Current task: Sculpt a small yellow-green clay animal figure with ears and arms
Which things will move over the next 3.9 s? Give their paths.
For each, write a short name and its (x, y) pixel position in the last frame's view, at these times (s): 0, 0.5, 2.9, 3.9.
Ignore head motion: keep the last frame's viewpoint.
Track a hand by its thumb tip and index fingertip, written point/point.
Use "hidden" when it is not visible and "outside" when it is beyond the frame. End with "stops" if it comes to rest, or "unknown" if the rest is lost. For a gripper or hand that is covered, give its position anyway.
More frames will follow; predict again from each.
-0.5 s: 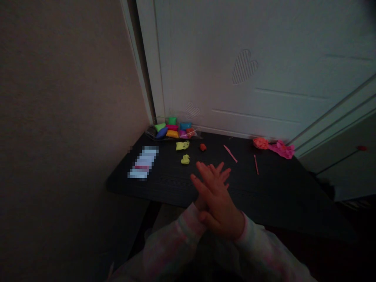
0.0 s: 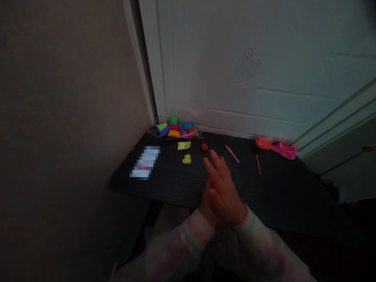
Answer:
left hand: (205, 171)/(214, 160) (207, 171)/(219, 162) (210, 176)/(222, 169) (207, 169)/(226, 161)

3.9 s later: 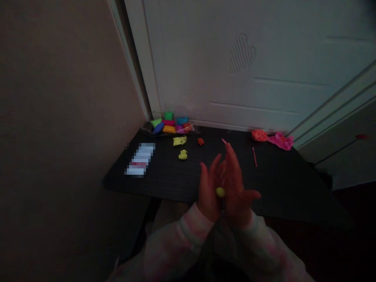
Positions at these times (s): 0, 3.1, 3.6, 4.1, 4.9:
yellow-green clay ball: (220, 192) hidden (208, 175) (200, 160) (211, 154)

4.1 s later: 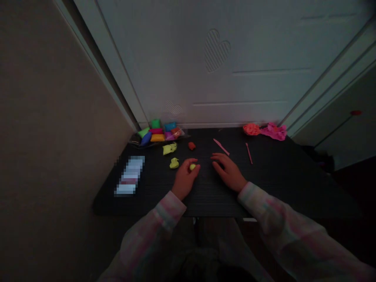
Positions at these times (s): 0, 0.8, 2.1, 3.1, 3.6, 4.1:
yellow-green clay ball: (193, 167) (204, 158) (208, 163) stops
left hand: (201, 166)/(198, 162) (209, 163)/(210, 160) (208, 165)/(209, 159) (212, 165)/(210, 153) (212, 164)/(209, 153) (210, 161)/(209, 152)
right hand: (214, 164)/(211, 159) (216, 160)/(213, 155) (208, 169)/(206, 159) (209, 166)/(204, 160) stops

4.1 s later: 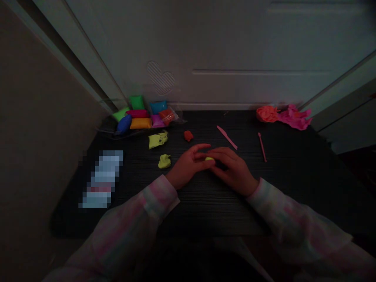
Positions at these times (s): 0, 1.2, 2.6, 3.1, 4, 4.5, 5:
yellow-green clay lump: (164, 161) (164, 161) (177, 163) (182, 178) (170, 158) hidden hidden
small yellow-green clay scrap: hidden hidden hidden hidden (212, 157) (203, 171) (205, 176)
left hand: (213, 162)/(211, 147) (208, 156)/(211, 145) (185, 170)/(186, 159) (193, 179)/(190, 174) (182, 157)/(181, 155) (177, 157)/(178, 152) (179, 158)/(180, 153)
right hand: (210, 167)/(206, 157) (212, 165)/(210, 154) (207, 168)/(203, 157) (192, 183)/(189, 179) (217, 159)/(211, 152) (200, 176)/(193, 171) (198, 184)/(203, 176)

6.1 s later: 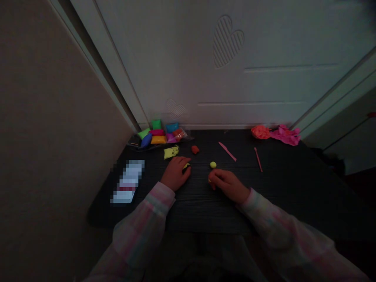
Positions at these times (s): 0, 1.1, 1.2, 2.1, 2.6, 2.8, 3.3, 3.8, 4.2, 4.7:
yellow-green clay lump: (187, 166) (199, 171) (200, 172) (191, 165) (195, 170) (188, 165) (190, 166) (187, 171) stops
small yellow-green clay scrap: (210, 181) hidden hidden (203, 174) (203, 179) (203, 181) (208, 181) (209, 182) (199, 178) hidden
left hand: (190, 168)/(192, 161) (204, 171)/(204, 168) (205, 172)/(206, 169) (199, 165)/(198, 163) (203, 172)/(201, 168) (196, 165)/(195, 164) (192, 169)/(194, 157) (208, 183)/(212, 179) (197, 177)/(203, 175) (197, 178)/(206, 177)
right hand: (207, 178)/(210, 185) (206, 174)/(203, 172) (206, 173)/(203, 172) (206, 177)/(202, 168) (202, 176)/(201, 176) (206, 179)/(208, 180) (212, 178)/(211, 179) (211, 184)/(210, 183) (205, 187)/(198, 181) (201, 190)/(198, 184)

